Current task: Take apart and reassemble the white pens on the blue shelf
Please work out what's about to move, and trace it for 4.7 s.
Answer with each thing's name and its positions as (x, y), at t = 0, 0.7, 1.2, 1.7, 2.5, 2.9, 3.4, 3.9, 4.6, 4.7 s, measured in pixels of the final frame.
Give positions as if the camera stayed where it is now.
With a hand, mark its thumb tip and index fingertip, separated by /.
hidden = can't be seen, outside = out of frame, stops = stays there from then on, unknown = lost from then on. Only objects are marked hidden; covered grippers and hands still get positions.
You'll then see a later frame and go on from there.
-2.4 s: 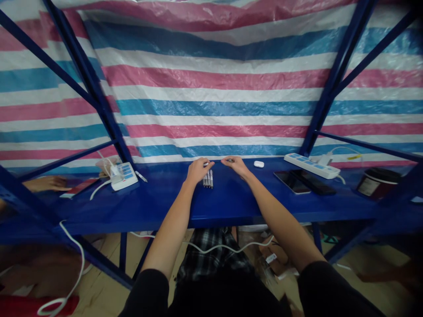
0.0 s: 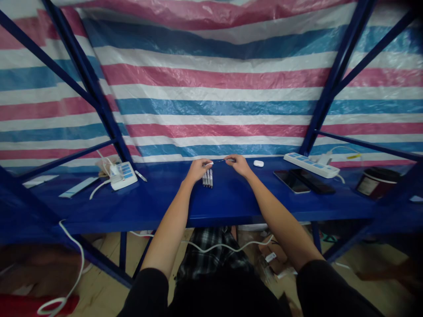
white pen: (208, 165) (209, 165) (212, 166) (213, 167) (212, 166) (212, 167) (205, 162) (192, 170) (201, 177) (201, 177)
left hand: (212, 165)/(214, 163) (213, 167)/(216, 165) (217, 167)/(219, 167) (216, 168)/(217, 165) (216, 168)/(217, 166) (216, 169)/(217, 167) (195, 148)/(200, 155) (184, 154)/(187, 162) (202, 165)/(201, 170) (202, 166)/(201, 170)
right hand: (226, 161)/(224, 160) (224, 166)/(222, 163) (218, 167)/(219, 167) (218, 167)/(219, 167) (218, 166)/(219, 169) (218, 167)/(220, 171) (216, 161)/(214, 166) (217, 159)/(215, 166) (211, 175)/(210, 176) (212, 174)/(212, 176)

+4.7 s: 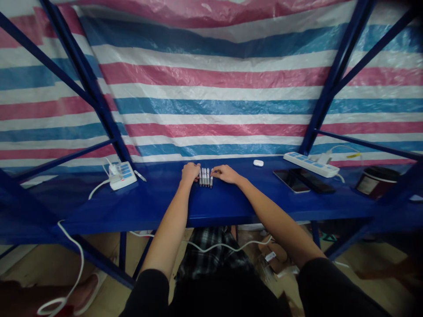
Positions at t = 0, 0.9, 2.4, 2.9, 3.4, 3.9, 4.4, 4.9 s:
white pen: (211, 177) (218, 161) (213, 166) (213, 166) (214, 166) (212, 166) (207, 165) (206, 164)
left hand: (202, 165)/(200, 170) (212, 163)/(214, 153) (215, 167)/(217, 166) (216, 168)/(217, 167) (215, 168)/(217, 167) (215, 168)/(219, 164) (212, 167)/(212, 166) (212, 166)/(211, 166)
right hand: (211, 174)/(212, 176) (220, 165)/(219, 165) (219, 166)/(219, 161) (220, 166)/(220, 162) (219, 164)/(220, 163) (219, 166)/(219, 166) (224, 166)/(223, 163) (226, 161)/(224, 162)

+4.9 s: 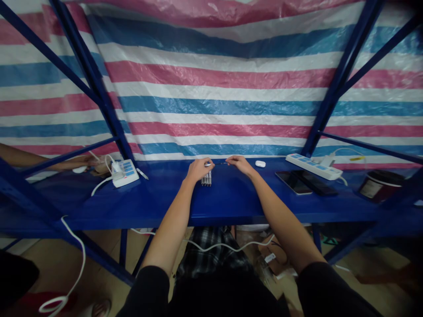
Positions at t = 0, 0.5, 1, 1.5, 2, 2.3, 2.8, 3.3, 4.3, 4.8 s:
right hand: (227, 161)/(226, 162) (223, 165)/(223, 165) (228, 160)/(228, 161) (229, 158)/(229, 159) (227, 159)/(226, 159) (223, 162)/(223, 161) (221, 163)/(222, 163) (227, 158)/(228, 159) (221, 168)/(221, 164) (219, 167)/(219, 165)

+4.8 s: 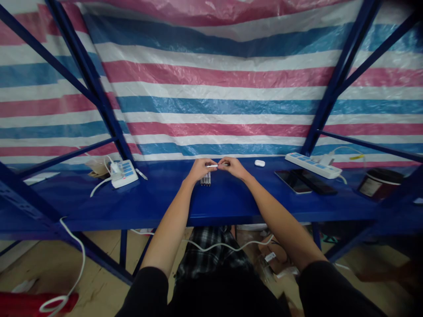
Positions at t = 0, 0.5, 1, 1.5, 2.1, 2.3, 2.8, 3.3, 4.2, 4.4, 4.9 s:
white pen: (212, 166) (213, 166) (212, 165) (213, 166) (213, 161) (208, 158) (193, 166) (201, 170) (214, 177) stops
white pen: (210, 179) (210, 179) (210, 179) (210, 179) (210, 179) (210, 179) (210, 179) (210, 179) (223, 177) stops
white pen: (207, 179) (207, 179) (207, 179) (207, 179) (207, 179) (207, 179) (207, 179) (207, 179) (221, 177) stops
white pen: (204, 180) (204, 180) (204, 180) (204, 180) (204, 180) (204, 180) (204, 180) (204, 180) (219, 177) stops
left hand: (218, 168)/(217, 166) (218, 168)/(217, 166) (217, 168)/(217, 166) (218, 169)/(218, 166) (216, 163)/(212, 154) (204, 149)/(208, 151) (186, 153)/(186, 160) unknown
right hand: (218, 166)/(218, 165) (217, 166)/(219, 168) (218, 164)/(219, 168) (218, 167)/(218, 167) (218, 164)/(219, 166) (216, 162)/(215, 164) (217, 159)/(215, 165) (216, 162)/(215, 166) (222, 171)/(222, 173) (222, 171)/(223, 172) (231, 158)/(227, 160)

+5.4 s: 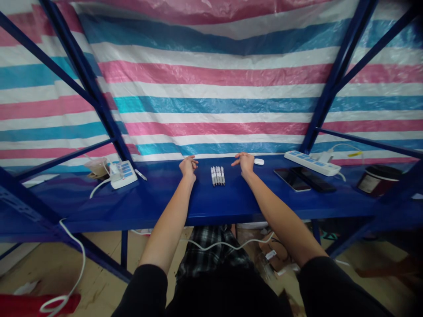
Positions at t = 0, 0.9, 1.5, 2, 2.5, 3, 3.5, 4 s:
left hand: (194, 159)/(194, 157) (206, 156)/(197, 161) (206, 155)/(203, 153) (203, 156)/(200, 151) (191, 158)/(188, 161) (191, 158)/(191, 161) (190, 153)/(196, 154) (196, 152)/(200, 155)
right hand: (237, 156)/(234, 156) (233, 156)/(239, 153) (233, 157)/(237, 154) (240, 157)/(239, 157) (236, 158)/(232, 159) (233, 150)/(233, 157) (232, 157)/(230, 163) (226, 175)/(232, 174)

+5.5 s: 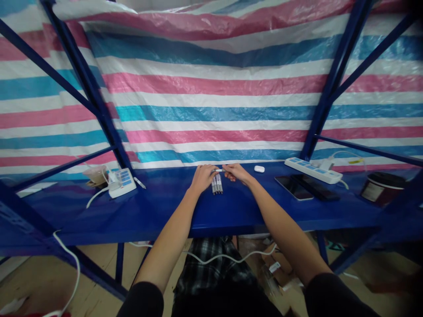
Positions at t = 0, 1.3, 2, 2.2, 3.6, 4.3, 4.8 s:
white pen: (219, 171) (217, 171) (216, 173) (215, 173) (208, 169) stops
left hand: (220, 173)/(221, 171) (216, 173)/(220, 170) (216, 174)/(220, 171) (218, 174)/(219, 172) (213, 169)/(212, 173) (215, 169)/(214, 170) (211, 169)/(214, 165)
right hand: (220, 167)/(224, 174) (221, 168)/(221, 168) (221, 170)/(222, 170) (221, 170)/(221, 171) (227, 160)/(228, 166) (223, 165)/(224, 166) (226, 162)/(227, 162)

